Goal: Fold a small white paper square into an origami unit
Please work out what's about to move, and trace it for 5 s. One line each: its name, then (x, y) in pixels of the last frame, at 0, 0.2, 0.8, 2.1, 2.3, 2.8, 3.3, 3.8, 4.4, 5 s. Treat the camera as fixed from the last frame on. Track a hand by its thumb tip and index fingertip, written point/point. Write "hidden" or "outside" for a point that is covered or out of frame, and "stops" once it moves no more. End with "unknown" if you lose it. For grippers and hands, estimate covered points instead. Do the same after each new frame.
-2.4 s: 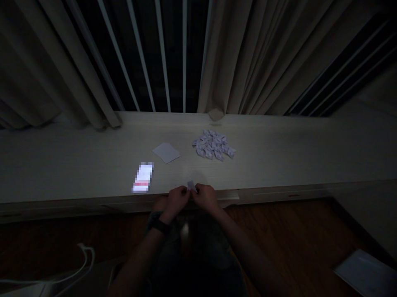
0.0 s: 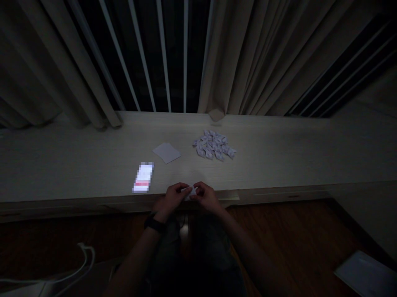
small folded white paper: (191, 193) (190, 195) (190, 192) (188, 179) (187, 180) (187, 177) (187, 178) (188, 178) stops
left hand: (191, 188)/(189, 188) (190, 188)/(188, 189) (189, 189)/(188, 189) (187, 175)/(186, 175) (187, 176)/(188, 180) (186, 177)/(187, 177) (186, 178)/(185, 177) stops
right hand: (192, 195)/(193, 188) (194, 192)/(196, 186) (193, 189)/(193, 192) (188, 178)/(189, 180) (189, 178)/(189, 181) (190, 177)/(190, 177) (191, 179)/(189, 178) (191, 179)/(189, 177) stops

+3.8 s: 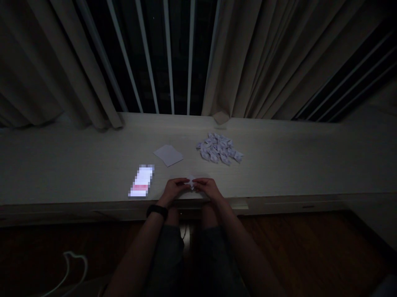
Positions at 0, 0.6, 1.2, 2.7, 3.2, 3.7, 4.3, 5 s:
right hand: (194, 184)/(193, 182) (194, 183)/(193, 182) (197, 182)/(196, 181) (195, 183)/(197, 184) (194, 184)/(197, 182) (195, 184)/(200, 180) stops

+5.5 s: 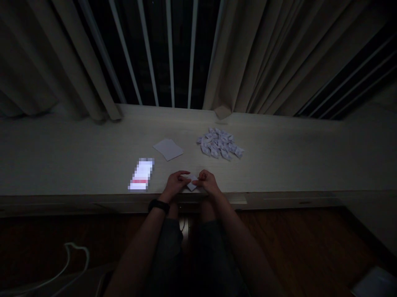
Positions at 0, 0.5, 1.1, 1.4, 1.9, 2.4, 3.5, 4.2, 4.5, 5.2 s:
right hand: (193, 182)/(202, 179) (196, 180)/(196, 177) (195, 179)/(194, 176) (195, 178)/(194, 177) (196, 176)/(196, 177) (193, 180)/(193, 176) (197, 176)/(198, 177) (197, 174)/(197, 178) (192, 181)/(194, 181) (193, 180)/(196, 182)

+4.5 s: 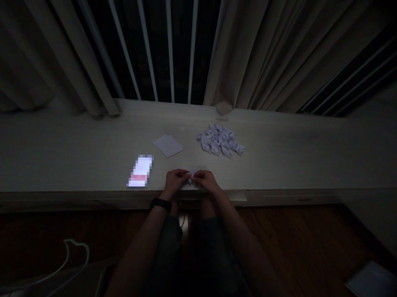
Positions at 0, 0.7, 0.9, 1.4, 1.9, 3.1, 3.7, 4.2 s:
left hand: (191, 175)/(188, 173) (192, 176)/(190, 174) (193, 177)/(191, 174) (194, 182)/(193, 174) (193, 179)/(190, 182) (195, 180)/(190, 182) (193, 176)/(191, 166) (190, 174)/(190, 167)
right hand: (192, 178)/(194, 178) (193, 177)/(196, 179) (194, 175)/(198, 178) (196, 173)/(198, 177) (197, 174)/(199, 176) (199, 172)/(201, 175) (195, 175)/(194, 174) (196, 175)/(194, 176)

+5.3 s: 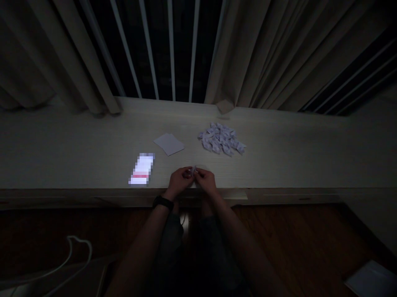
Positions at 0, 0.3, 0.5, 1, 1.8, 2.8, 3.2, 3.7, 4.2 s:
left hand: (194, 178)/(192, 168) (193, 176)/(192, 169) (191, 174)/(191, 168) (190, 172)/(191, 170) (195, 177)/(191, 176) (196, 179)/(191, 183) (195, 179)/(191, 182) (195, 179)/(191, 182) (195, 177)/(194, 179)

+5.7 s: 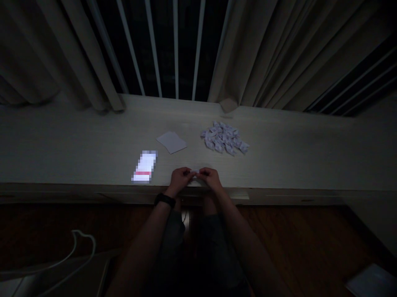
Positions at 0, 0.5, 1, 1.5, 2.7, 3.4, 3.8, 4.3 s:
left hand: (195, 172)/(193, 174) (193, 171)/(193, 167) (194, 173)/(194, 169) (195, 175)/(197, 170) (189, 171)/(192, 167) (194, 169)/(194, 166) (192, 170)/(194, 167) (195, 171)/(193, 170)
right hand: (197, 174)/(198, 174) (200, 170)/(198, 169) (198, 173)/(196, 170) (198, 173)/(196, 169) (199, 171)/(196, 168) (198, 169)/(196, 166) (200, 170)/(197, 167) (199, 172)/(197, 169)

